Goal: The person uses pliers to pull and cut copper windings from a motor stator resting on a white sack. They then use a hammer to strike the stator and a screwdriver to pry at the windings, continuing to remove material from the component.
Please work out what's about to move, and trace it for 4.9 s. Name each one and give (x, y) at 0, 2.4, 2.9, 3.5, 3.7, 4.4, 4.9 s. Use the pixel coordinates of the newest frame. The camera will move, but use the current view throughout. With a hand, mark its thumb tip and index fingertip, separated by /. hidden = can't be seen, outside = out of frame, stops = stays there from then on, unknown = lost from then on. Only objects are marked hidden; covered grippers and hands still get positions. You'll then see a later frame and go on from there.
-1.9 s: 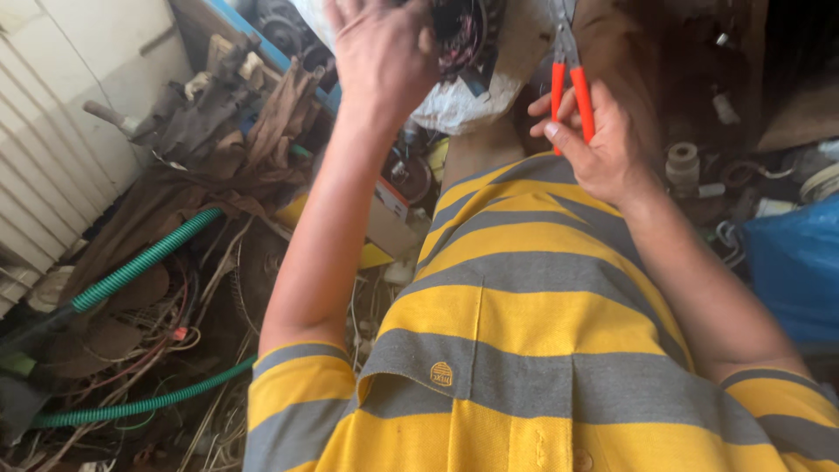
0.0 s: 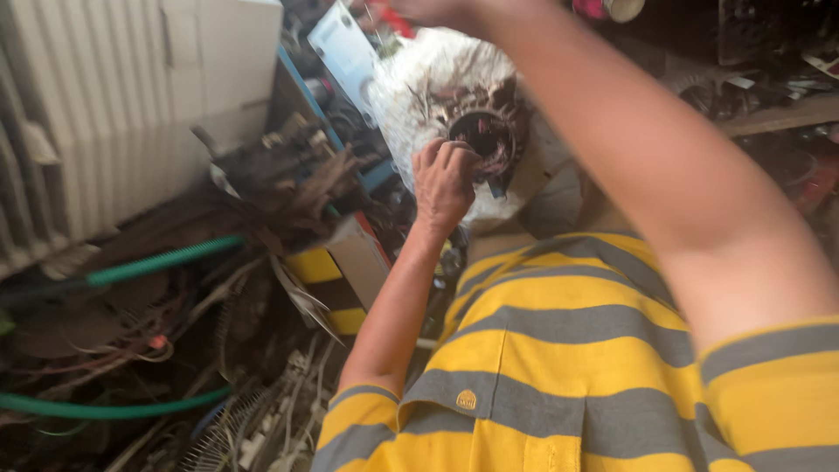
red-handled pliers: (391, 17) hidden (630, 112) (631, 132) (616, 161) (563, 207) (516, 194)
motor stator with copper windings: (482, 142) (520, 143) (517, 129) (510, 137) (507, 135) (503, 134) (498, 130)
left hand: (471, 160)/(473, 156) (525, 162)/(510, 137) (530, 159)/(513, 142) (507, 164)/(496, 143) (505, 154)/(491, 138) (498, 148)/(490, 137) (493, 167)/(484, 148)

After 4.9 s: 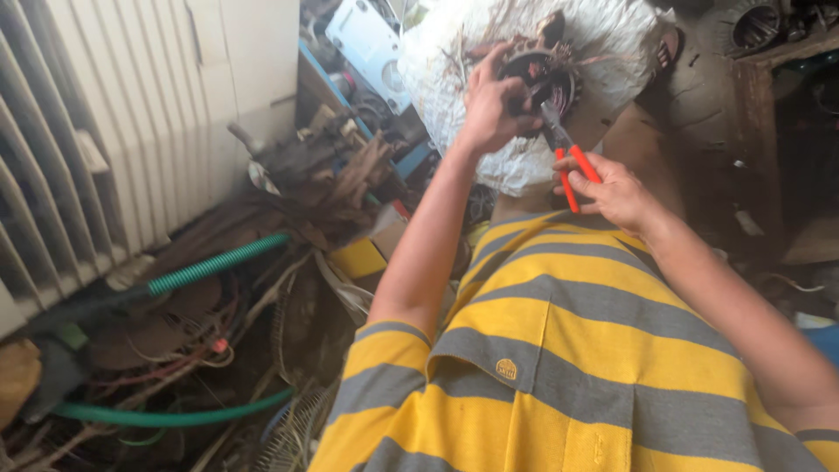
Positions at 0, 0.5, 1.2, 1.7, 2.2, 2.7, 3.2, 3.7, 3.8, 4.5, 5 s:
red-handled pliers: (566, 155) (559, 146) (555, 149) (556, 148) (564, 151) (563, 147) (550, 54) (628, 10) (624, 20) (657, 153) (602, 158)
left hand: (538, 129)/(526, 109) (521, 120)/(525, 108) (513, 114)/(519, 120) (510, 118)/(517, 116) (521, 115)/(526, 115) (522, 127)/(522, 119) (545, 109)/(535, 95) (514, 100)/(523, 85) (519, 111)/(522, 82) (538, 126)/(539, 111) (531, 100)/(530, 87)
right hand: (570, 176)/(557, 167) (559, 168)/(553, 163) (568, 164)/(561, 181) (562, 164)/(565, 180) (567, 168)/(568, 176) (570, 171)/(576, 182) (555, 97)/(569, 81) (568, 64)/(615, 55) (572, 74)/(616, 56) (633, 183)/(654, 199) (598, 195)/(588, 178)

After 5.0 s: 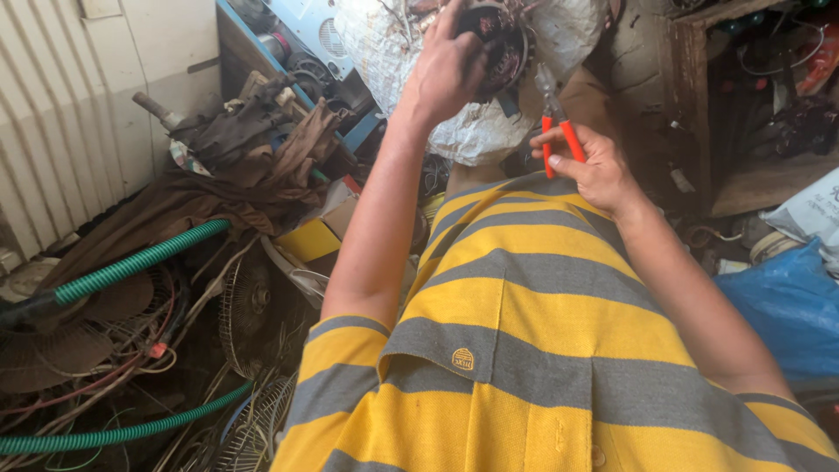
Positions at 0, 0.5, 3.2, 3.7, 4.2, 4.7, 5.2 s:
red-handled pliers: (554, 122) (517, 111) (533, 110) (527, 112) (529, 110) (523, 109) (530, 108)
motor stator with copper windings: (489, 49) (490, 47) (509, 66) (506, 70) (506, 72) (506, 62) (503, 43)
left hand: (482, 62)/(480, 48) (486, 52)/(485, 50) (497, 73)/(486, 67) (491, 82)/(488, 71) (495, 96)/(490, 77) stops
right hand: (552, 160)/(542, 143) (521, 139)/(510, 125) (548, 120)/(531, 129) (540, 123)/(536, 143) (538, 120)/(530, 137) (530, 124)/(519, 135) (535, 125)/(532, 141)

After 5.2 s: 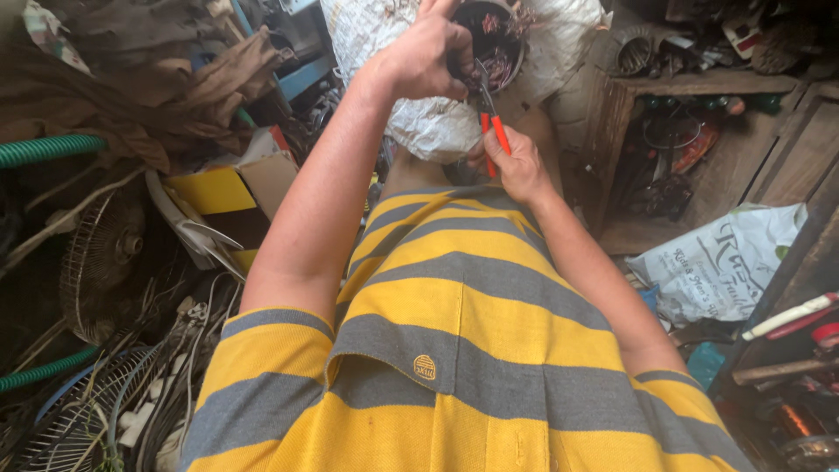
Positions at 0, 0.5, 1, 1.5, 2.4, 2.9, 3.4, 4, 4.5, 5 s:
red-handled pliers: (492, 119) (513, 125) (519, 18) (562, 18) (648, 317) (697, 314) (749, 311) (808, 308) (808, 308) hidden
motor stator with copper windings: (485, 46) (487, 46) (480, 42) (480, 46) (467, 38) (480, 52) (480, 52) (480, 52) (480, 52) (457, 47)
left hand: (458, 97)/(460, 70) (468, 93)/(462, 69) (468, 71)/(465, 49) (434, 63)/(441, 49) (427, 10)/(430, 5) outside (424, 17)/(421, 15) (526, 127)/(531, 121) (411, 78)/(402, 38) (418, 85)/(396, 18)
right hand: (490, 136)/(480, 150) (504, 145)/(505, 153) (481, 73)/(510, 58) (501, 16)/(547, 10) (626, 282)/(628, 291) unknown

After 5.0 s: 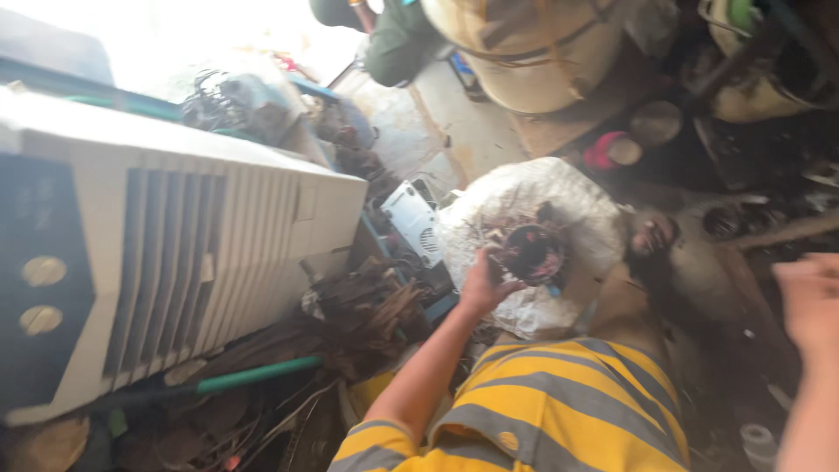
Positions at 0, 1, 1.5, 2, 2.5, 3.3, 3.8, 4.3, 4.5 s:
left hand: (520, 287)/(493, 250) (537, 269)/(537, 243) (532, 277)/(539, 244) (530, 270)/(541, 258) (537, 280)/(539, 266) (544, 281)/(502, 237) (541, 287)/(517, 247) (544, 282)/(530, 258) (545, 278)/(535, 262)
right hand: (726, 272)/(751, 269) (542, 245)/(546, 209) (544, 241)/(541, 203) (543, 237)/(544, 220) (545, 238)/(561, 226) (569, 314)/(565, 274) (548, 280)/(550, 260) (547, 236)/(550, 240) (550, 254)/(554, 258)

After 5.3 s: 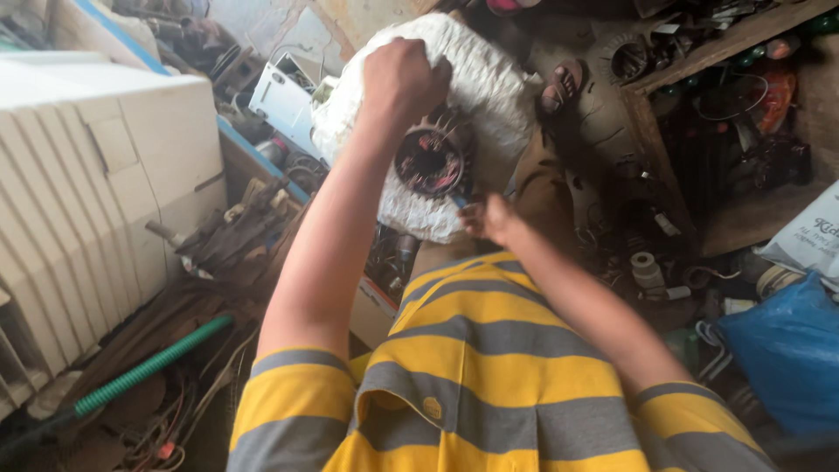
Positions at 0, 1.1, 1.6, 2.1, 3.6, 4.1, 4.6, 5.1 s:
motor stator with copper windings: (430, 159) (404, 204) (435, 171) (428, 163) (385, 148) (383, 142) (415, 151) (448, 140)
left hand: (432, 72)/(420, 68) (397, 188)/(371, 169) (397, 160)/(383, 167) (383, 152)/(379, 136) (355, 123)/(363, 107) (371, 153)/(355, 106) (403, 159)/(384, 106) (432, 111)/(427, 92)
right hand: (479, 177)/(458, 191) (423, 238)/(422, 224) (467, 216)/(472, 196) (462, 193)/(460, 177) (756, 17)/(783, 6) outside unknown

